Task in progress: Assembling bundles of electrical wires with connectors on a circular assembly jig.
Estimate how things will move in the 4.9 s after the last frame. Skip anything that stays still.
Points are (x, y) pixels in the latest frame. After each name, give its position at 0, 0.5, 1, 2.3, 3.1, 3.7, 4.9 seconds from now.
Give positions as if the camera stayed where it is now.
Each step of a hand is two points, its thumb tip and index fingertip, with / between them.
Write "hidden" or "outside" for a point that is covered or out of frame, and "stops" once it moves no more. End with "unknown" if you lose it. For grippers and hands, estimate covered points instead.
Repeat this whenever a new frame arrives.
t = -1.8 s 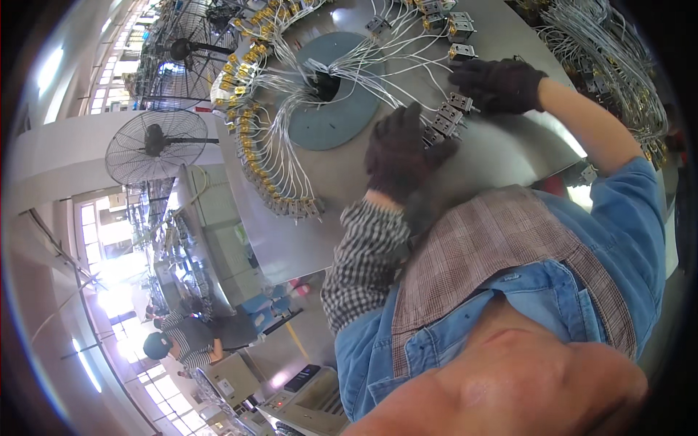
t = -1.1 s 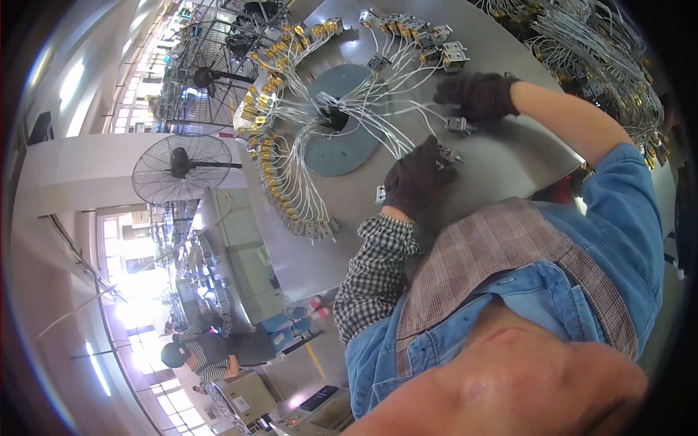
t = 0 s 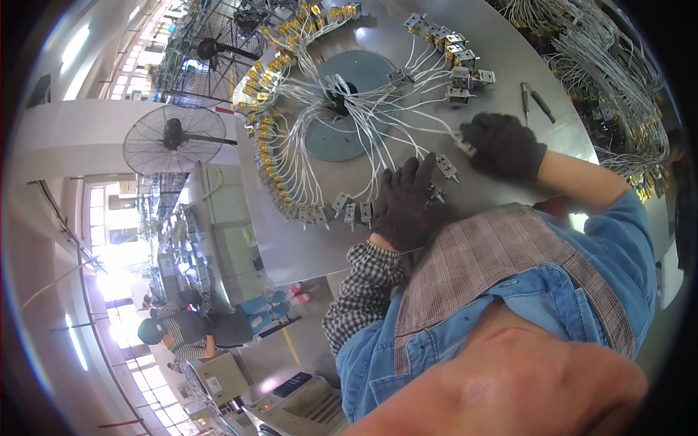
bundle of silver wires with metal connectors: (398, 122) (395, 131) (390, 141) (390, 149) (383, 150) (395, 146) (393, 156)
left hand: (448, 204)/(426, 153) (454, 206)/(421, 153) (469, 188)/(451, 154) (455, 208)/(437, 180) (454, 215)/(432, 183) (467, 203)/(456, 174) (476, 199)/(453, 169)
right hand: (476, 150)/(465, 121) (448, 201)/(431, 161) (456, 138)/(449, 124) (455, 194)/(422, 173) (460, 156)/(438, 129) (482, 101)/(460, 82) (478, 189)/(456, 157)

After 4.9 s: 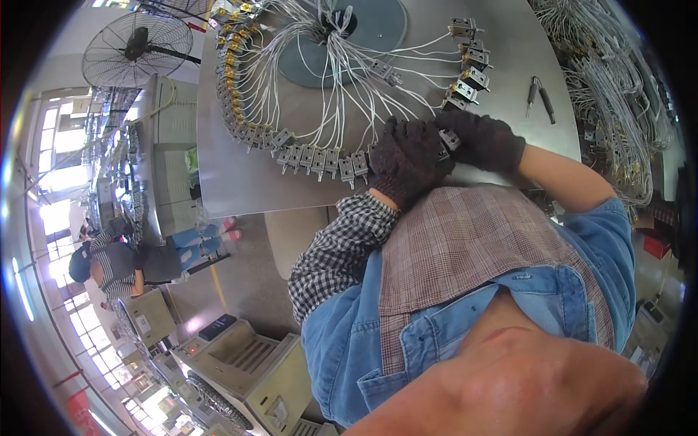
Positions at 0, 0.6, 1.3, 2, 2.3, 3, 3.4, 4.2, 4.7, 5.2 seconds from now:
left hand: (449, 164)/(432, 128) (446, 165)/(430, 129) (449, 168)/(430, 131) (445, 163)/(421, 132) (439, 162)/(415, 128) (462, 152)/(423, 107) (464, 143)/(428, 114) (460, 143)/(425, 120) (455, 150)/(425, 123) (458, 151)/(430, 124)
right hand: (451, 155)/(437, 116) (470, 98)/(463, 80) (448, 151)/(425, 112) (446, 154)/(428, 125) (447, 159)/(424, 120) (464, 123)/(434, 84) (451, 129)/(433, 99) (455, 143)/(434, 113) (455, 36)/(433, 19) (467, 74)/(454, 64)

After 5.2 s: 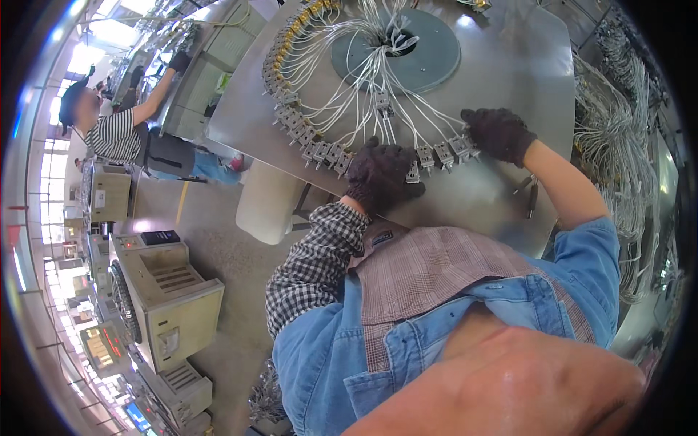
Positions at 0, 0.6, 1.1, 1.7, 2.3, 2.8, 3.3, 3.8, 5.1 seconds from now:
bundle of silver wires with metal connectors: (382, 107) (379, 107) (377, 107) (377, 123) (378, 119) (384, 120) (382, 119) (381, 119) (385, 128)
metal connector with silver wire: (383, 105) (383, 105) (383, 105) (382, 100) (420, 93) (427, 103) (420, 104) (413, 107) (385, 109)
left hand: (420, 186)/(410, 152) (420, 194)/(406, 149) (423, 196)/(406, 144) (371, 92)/(358, 80) (374, 98)/(376, 102) (371, 97)/(379, 104) (368, 98)/(381, 106) (356, 98)/(365, 109) (356, 111)/(366, 121)
right hand: (469, 130)/(464, 117) (462, 176)/(451, 132) (465, 174)/(451, 136) (380, 119)/(390, 83) (422, 111)/(433, 103) (430, 121)/(440, 112) (426, 119)/(437, 116) (423, 124)/(433, 119) (408, 123)/(413, 114)

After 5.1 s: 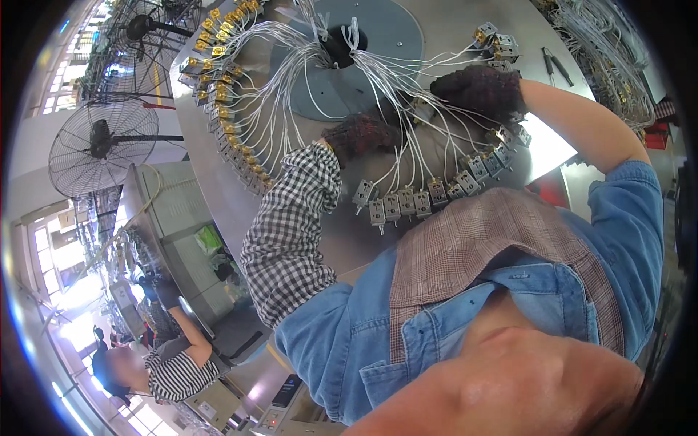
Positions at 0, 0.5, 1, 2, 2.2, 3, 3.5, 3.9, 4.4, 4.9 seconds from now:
bundle of silver wires with metal connectors: (420, 125) (420, 129) (423, 124) (430, 137) (444, 138) (451, 110) (465, 102) (500, 137) (464, 121) (454, 119)
metal connector with silver wire: (423, 107) (420, 114) (400, 127) (364, 161) (357, 167) (345, 178) (336, 185) (329, 192) (384, 173) hidden
left hand: (372, 138)/(387, 137) (385, 141)/(396, 142) (395, 150)/(390, 116) (374, 140)/(370, 126) (343, 158)/(351, 146) (378, 171)/(362, 161) (345, 189)/(326, 175) (341, 202)/(325, 182) (384, 188)/(373, 152) (358, 190)/(350, 188)
right hand: (447, 101)/(433, 90) (448, 110)/(427, 100) (445, 108)/(428, 98) (383, 137)/(378, 116) (395, 133)/(412, 111) (430, 169)/(424, 161) (437, 163)/(428, 153) (405, 128)/(376, 112) (382, 71)/(362, 29) (384, 73)/(362, 35)

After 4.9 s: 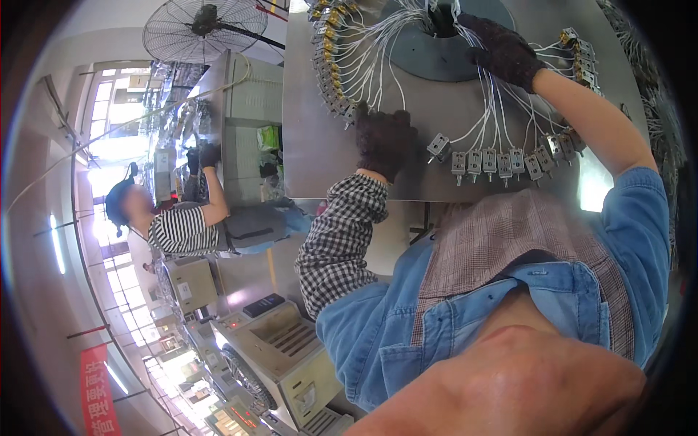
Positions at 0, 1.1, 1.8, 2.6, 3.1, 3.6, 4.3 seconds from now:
bundle of silver wires with metal connectors: (502, 104) (468, 114) (471, 119) (425, 136) (387, 110) (375, 82) (375, 82)
bundle of silver wires with brass and metal connectors: hidden hidden outside outside outside outside (576, 43)
left hand: (409, 137)/(403, 133) (377, 125)/(376, 107) (429, 68)/(405, 41) (409, 54)/(402, 32) (382, 32)/(388, 23) outside (444, 15)/(440, 2)
right hand: (467, 53)/(460, 17) (441, 58)/(468, 61) (511, 102)/(517, 96) (417, 111)/(412, 105) (378, 112)/(378, 102) (525, 52)/(522, 43) (595, 49)/(600, 26)

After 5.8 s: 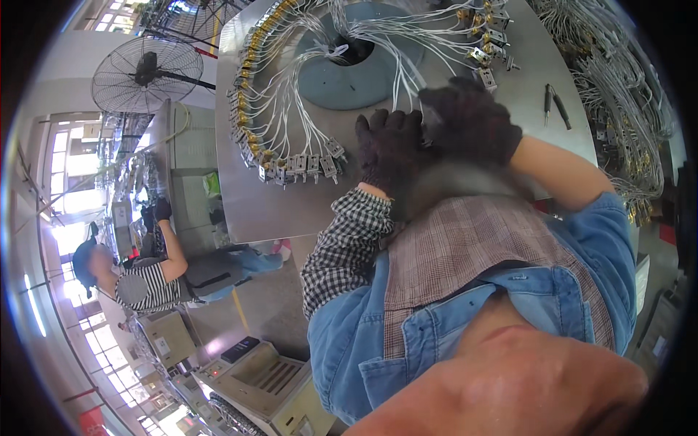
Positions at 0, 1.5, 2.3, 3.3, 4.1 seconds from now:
bundle of silver wires with brass and metal connectors: (425, 49) (408, 57) (423, 54) (421, 47) (453, 36)
left hand: (436, 147)/(416, 115) (438, 158)/(421, 120) (433, 149)/(422, 120) (430, 157)/(422, 121) (472, 133)/(459, 90)
right hand: (436, 117)/(419, 86) (445, 152)/(427, 113) (448, 146)/(447, 98) (444, 152)/(438, 117) (490, 98)/(480, 71)

